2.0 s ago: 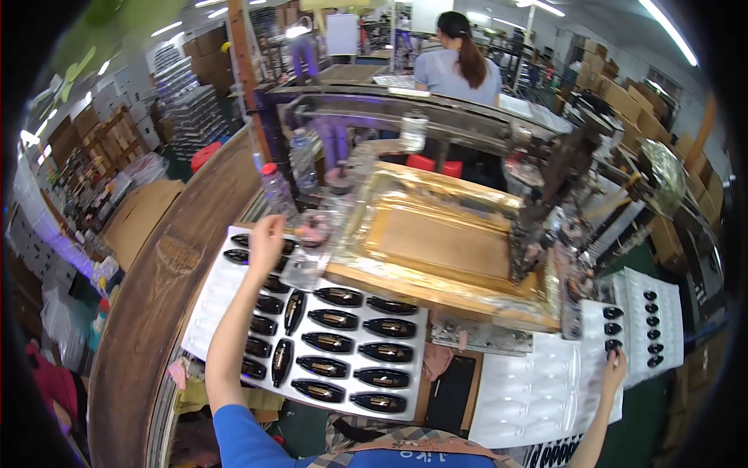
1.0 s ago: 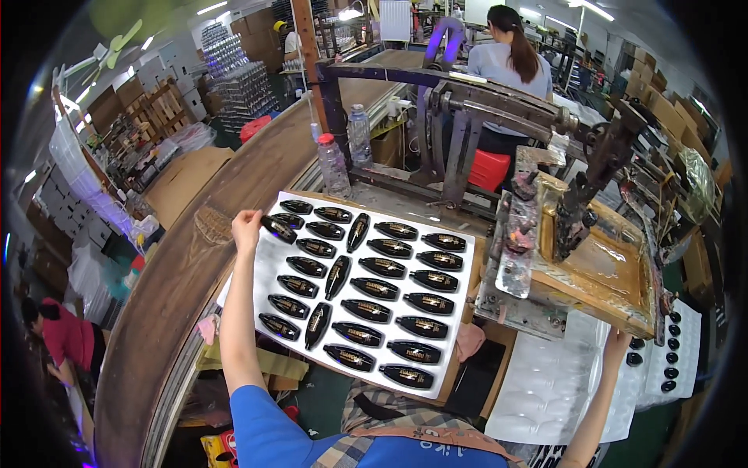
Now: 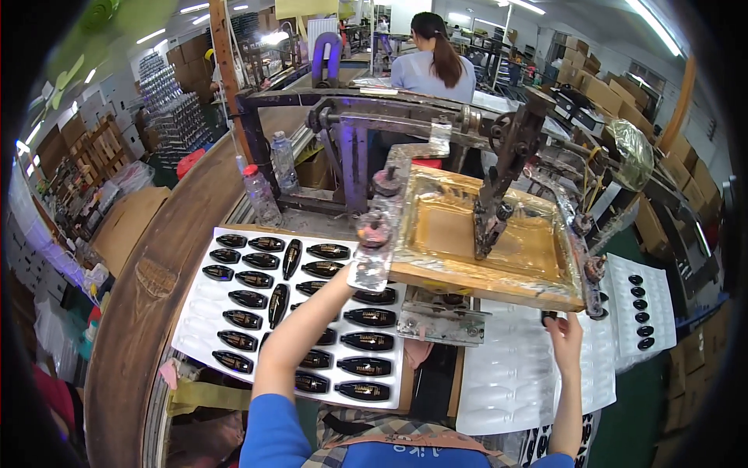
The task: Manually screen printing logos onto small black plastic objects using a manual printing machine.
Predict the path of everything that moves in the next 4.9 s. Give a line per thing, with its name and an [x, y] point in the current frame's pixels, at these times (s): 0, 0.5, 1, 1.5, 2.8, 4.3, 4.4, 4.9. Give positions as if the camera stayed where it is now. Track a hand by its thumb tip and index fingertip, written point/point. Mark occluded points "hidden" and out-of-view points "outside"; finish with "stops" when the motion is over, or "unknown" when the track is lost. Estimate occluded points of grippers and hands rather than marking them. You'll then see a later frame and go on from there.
black oval plastic piece: hidden [361, 242] [210, 287] [210, 292] hidden [210, 291] stops
black oval plastic piece: [549, 316] [462, 304] hidden hidden [256, 278] [204, 310] stops
black oval plastic piece: [597, 314] [597, 314] [597, 314] [591, 310] [460, 300] hidden hidden hidden
black oval plastic piece: [596, 298] [596, 298] [596, 298] [596, 298] hidden [594, 284] [588, 285] [546, 290]
left hand: [400, 225]/[402, 211] [340, 219]/[343, 212] [188, 275]/[186, 271] [188, 282]/[189, 277] [234, 258]/[238, 256] [385, 264]/[387, 252] [390, 262]/[393, 251] [412, 219]/[415, 209]
right hand: [551, 323]/[557, 314] [456, 308]/[465, 287] [554, 298]/[560, 287] [585, 308]/[598, 302] [475, 310]/[480, 296] [592, 290]/[596, 281] [576, 293]/[581, 279] [483, 297]/[485, 278]

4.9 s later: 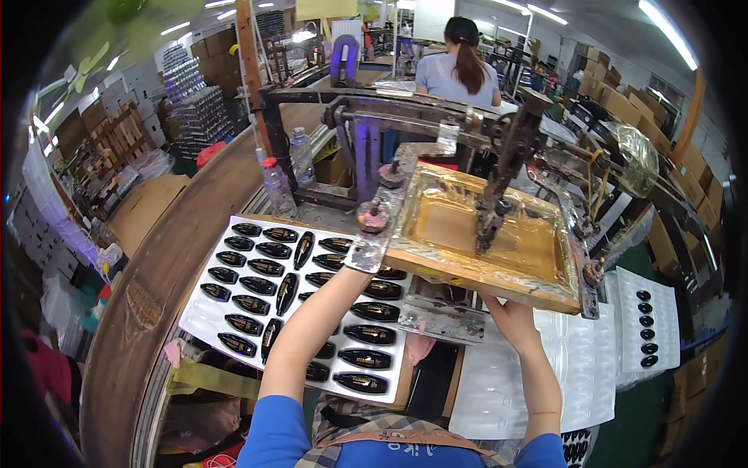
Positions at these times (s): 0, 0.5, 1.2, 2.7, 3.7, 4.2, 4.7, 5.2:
white tray of printed black pieces: [297, 304] [297, 304] [297, 304] [297, 304] [297, 304] [297, 304] [286, 302] [218, 299]
black oval plastic piece: [230, 259] [230, 259] [230, 259] [230, 259] [230, 259] [230, 259] [226, 258] [173, 273]
black oval plastic piece: [222, 275] [222, 275] [222, 275] [222, 275] [222, 275] [222, 275] [219, 274] [169, 287]
black oval plastic piece: [215, 291] [215, 291] [215, 291] [215, 291] [215, 291] [215, 291] [211, 291] [164, 300]
black oval plastic piece: hidden [307, 277] [208, 307] [206, 309] [206, 309] [206, 309] [205, 308] [161, 316]
black oval plastic piece: [548, 294] [464, 289] hidden [340, 267] [206, 327] [208, 327] [206, 327] [164, 334]
left hand: [418, 215]/[421, 205] [287, 253]/[287, 243] [188, 299]/[188, 298] [320, 235]/[325, 226] [189, 312]/[189, 321] [182, 314]/[180, 315] [182, 315]/[192, 309] [140, 326]/[149, 322]
right hand: [483, 295]/[487, 277] [455, 301]/[463, 279] [538, 309]/[549, 285] [507, 391]/[505, 389] [429, 401]/[423, 398] [413, 401]/[417, 390] [402, 390]/[397, 383] [332, 360]/[326, 353]

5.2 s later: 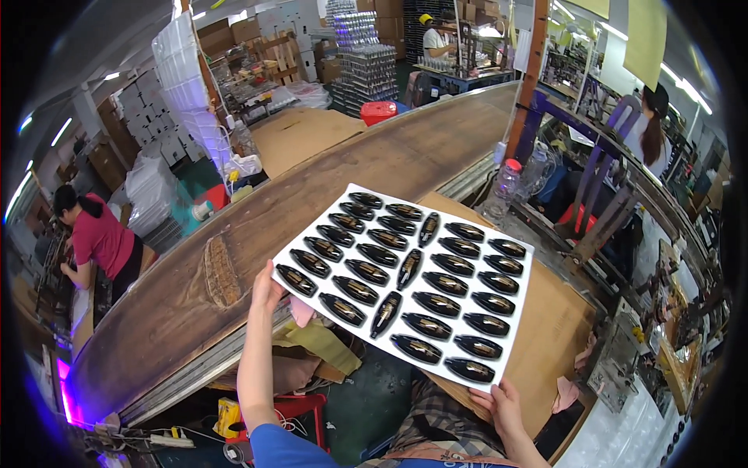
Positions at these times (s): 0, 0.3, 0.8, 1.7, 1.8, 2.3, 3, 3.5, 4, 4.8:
white tray of printed black pieces: [404, 278] [342, 254] [289, 235] [314, 204] [315, 204] [319, 209] [316, 221] stops
white molded plastic tray: [625, 431] [625, 431] [625, 431] [625, 431] [625, 431] [625, 431] [628, 445] [615, 446] outside hidden
black oval plastic piece: [346, 222] [284, 226] [231, 238] [255, 227] [257, 226] [258, 229] hidden hidden hidden hidden
black oval plastic piece: [335, 235] [276, 237] [228, 250] [259, 237] [261, 236] [264, 239] hidden hidden hidden hidden
black oval plastic piece: [324, 248] [267, 249] [224, 262] [265, 248] [267, 247] [269, 249] hidden hidden hidden hidden
black oval plastic piece: [311, 263] [258, 261] [221, 274] [270, 259] [272, 258] [274, 259] hidden hidden hidden hidden
black oval plastic piece: [296, 278] [247, 279] [217, 292] [278, 274] [279, 272] [282, 271] hidden hidden hidden hidden
left hand: [270, 260]/[283, 259] [224, 268]/[234, 263] [196, 291]/[204, 283] [258, 281]/[267, 276] [260, 282]/[268, 277] [263, 285]/[270, 282] [515, 419]/[513, 422] [564, 447]/[562, 450] [581, 464]/[600, 444] [588, 455]/[607, 453]
right hand: [496, 385]/[490, 374] [452, 328]/[444, 318] [396, 252]/[389, 248] [448, 273]/[436, 272] [470, 297]/[456, 297] [507, 390]/[494, 389] outside outside outside outside

